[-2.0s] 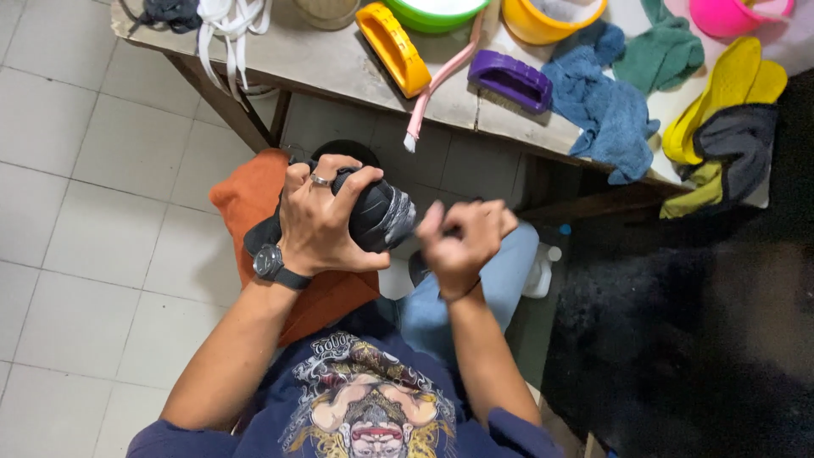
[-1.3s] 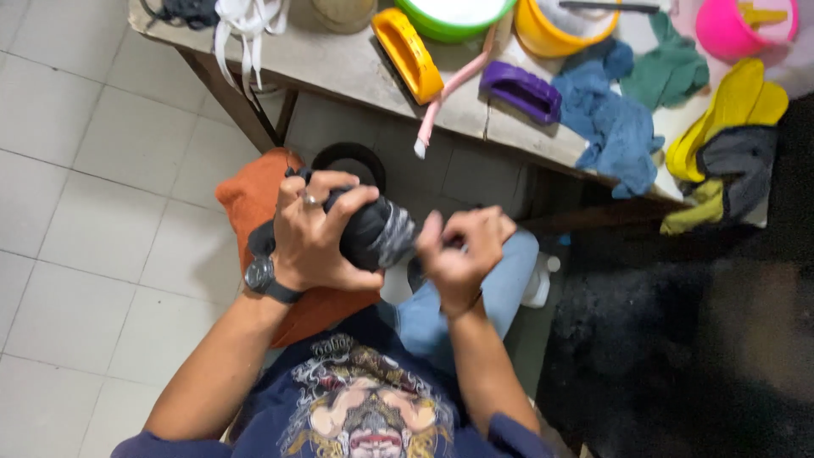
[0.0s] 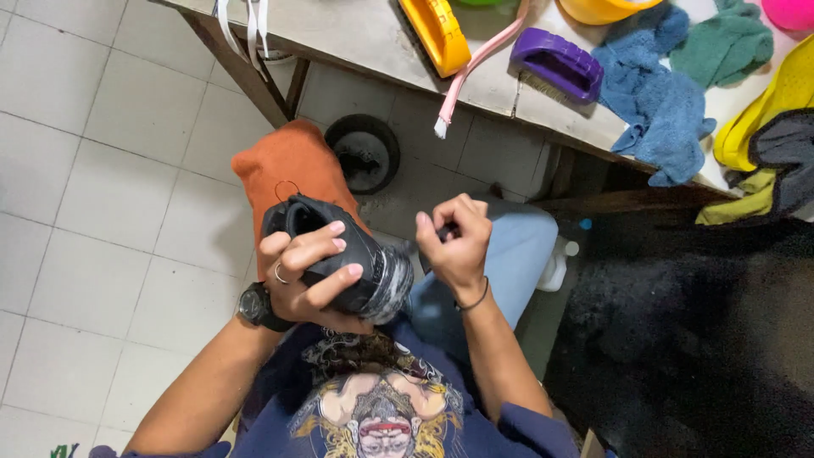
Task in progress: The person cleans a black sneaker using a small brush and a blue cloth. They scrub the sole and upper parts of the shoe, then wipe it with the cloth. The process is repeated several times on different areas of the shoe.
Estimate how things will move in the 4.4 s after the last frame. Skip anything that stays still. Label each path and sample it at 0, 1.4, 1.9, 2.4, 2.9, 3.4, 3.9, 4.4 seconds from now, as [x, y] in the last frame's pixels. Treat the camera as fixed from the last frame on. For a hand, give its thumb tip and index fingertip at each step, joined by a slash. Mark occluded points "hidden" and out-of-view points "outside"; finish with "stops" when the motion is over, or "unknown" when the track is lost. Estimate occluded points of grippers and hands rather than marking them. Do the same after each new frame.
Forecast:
black sneaker: [338, 258] [368, 227] [380, 191] [372, 182] [369, 176] [380, 179] [369, 183] [372, 213]
small black brush: [439, 235] [471, 220] [477, 209] [455, 213] outside outside stops
blue cloth: [661, 117] [661, 117] [661, 117] [661, 117] [661, 117] [811, 112] [413, 167] [402, 199]
left hand: [382, 324]/[361, 270] [412, 260]/[407, 191] [432, 217]/[412, 135] [422, 219]/[387, 130] [406, 224]/[371, 117] [415, 222]/[386, 121] [411, 190]/[391, 129] [410, 233]/[389, 165]
right hand: [419, 217]/[438, 233] [461, 192]/[475, 218] [480, 177]/[486, 212] [436, 182]/[453, 216] outside outside [405, 175]/[408, 127] [419, 185]/[415, 146]

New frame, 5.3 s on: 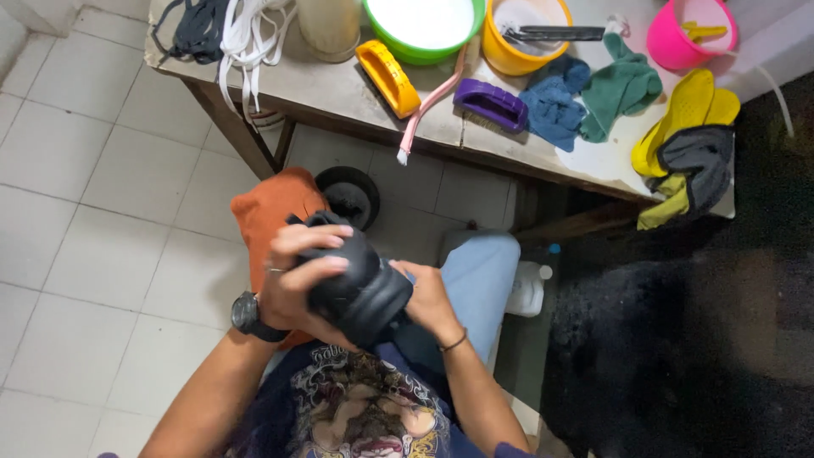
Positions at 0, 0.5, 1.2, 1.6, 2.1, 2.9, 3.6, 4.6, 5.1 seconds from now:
black sneaker: [352, 282] [437, 263] [348, 213] [310, 194] [305, 194] [299, 213] [310, 233] [302, 240] [300, 241]
small black brush: [551, 36] [551, 36] [551, 36] [536, 37] [562, 27] [427, 205] [437, 215] [417, 239] [406, 253]
blue cloth: [404, 312] [505, 262] [577, 136] [560, 125] stops
left hand: [372, 347]/[348, 262] [370, 360]/[350, 283] [361, 259]/[370, 165] [331, 223]/[316, 146] [332, 229]/[337, 150] [360, 260]/[369, 186] [362, 278]/[377, 211] [354, 289]/[366, 223] [351, 288]/[362, 225]
right hand: [391, 271]/[387, 278] [442, 273]/[455, 246] [567, 92]/[607, 68] [541, 44]/[545, 33] [592, 29]/[587, 29] [404, 195]/[433, 213] [432, 193]/[450, 215] [406, 211]/[422, 236] [397, 225]/[417, 252]

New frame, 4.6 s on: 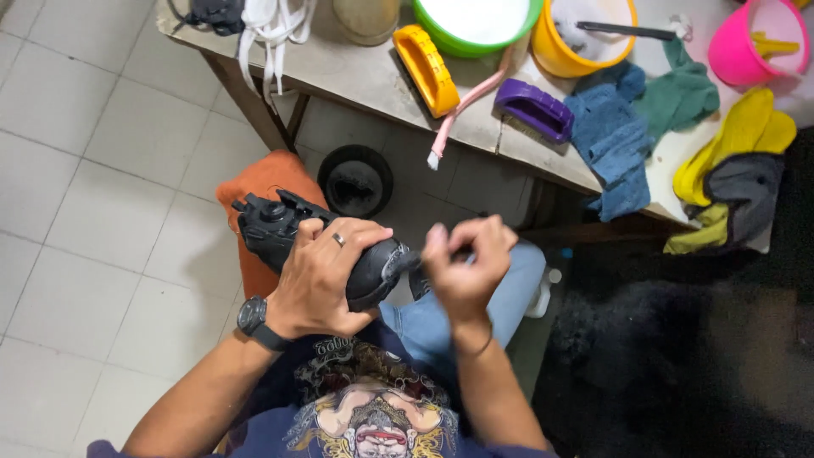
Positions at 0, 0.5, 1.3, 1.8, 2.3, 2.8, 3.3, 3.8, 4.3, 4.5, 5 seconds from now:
black sneaker: [323, 248] [321, 250] [335, 239] [328, 228] [325, 218] [319, 223] [317, 228] [319, 233] [324, 235] [326, 232] [334, 215]
small black brush: [445, 257] [432, 271] [455, 240] [450, 235] [445, 230] [439, 222] [432, 220] [437, 219] [443, 215] [443, 232] [444, 240]
left hand: [373, 303]/[393, 236] [371, 302]/[389, 239] [384, 288]/[406, 223] [384, 271]/[397, 204] [388, 253]/[393, 188] [373, 263]/[384, 195] [363, 277]/[381, 205] [364, 283]/[384, 212] [372, 285]/[389, 217] [370, 278]/[389, 213] [391, 255]/[397, 192]
right hand: [436, 226]/[450, 253] [425, 241]/[444, 271] [450, 210]/[460, 243] [451, 206]/[455, 238] [440, 198]/[448, 234] [436, 191]/[441, 225] [436, 192]/[442, 220] [433, 192]/[445, 220] [441, 189]/[455, 217] [437, 200]/[445, 234] [432, 208]/[444, 244]

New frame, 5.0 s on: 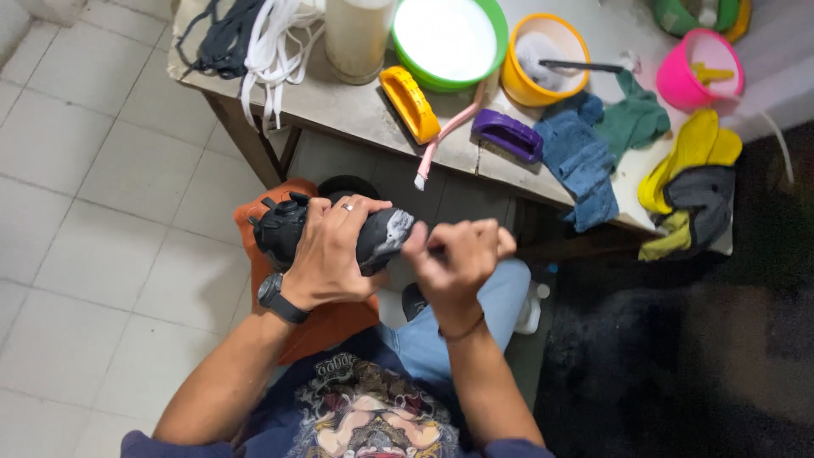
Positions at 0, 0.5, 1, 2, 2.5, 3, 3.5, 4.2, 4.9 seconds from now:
black sneaker: [331, 234] [334, 226] [336, 228] [346, 211] [326, 218] [337, 232] [335, 241] [324, 230] [336, 254]
small black brush: [432, 249] [438, 235] [438, 221] [572, 75] stops
blue cloth: [580, 169] [580, 169] [580, 169] [611, 155] [385, 175] [403, 205] [397, 232] [375, 237] [583, 180]
left hand: [384, 269]/[388, 210] [389, 259]/[391, 199] [372, 270]/[383, 205] [380, 247]/[385, 184] [378, 250]/[372, 197] [372, 278]/[376, 216] [353, 286]/[371, 212] [344, 265]/[335, 195] [234, 269]/[253, 161]
right hand: [420, 222]/[432, 254] [417, 211]/[431, 241] [424, 193]/[433, 217] [612, 152]/[633, 149] [386, 173]/[375, 161] [426, 200]/[387, 191] [393, 251]/[388, 209] [371, 240]/[366, 225] [500, 260]/[465, 221]

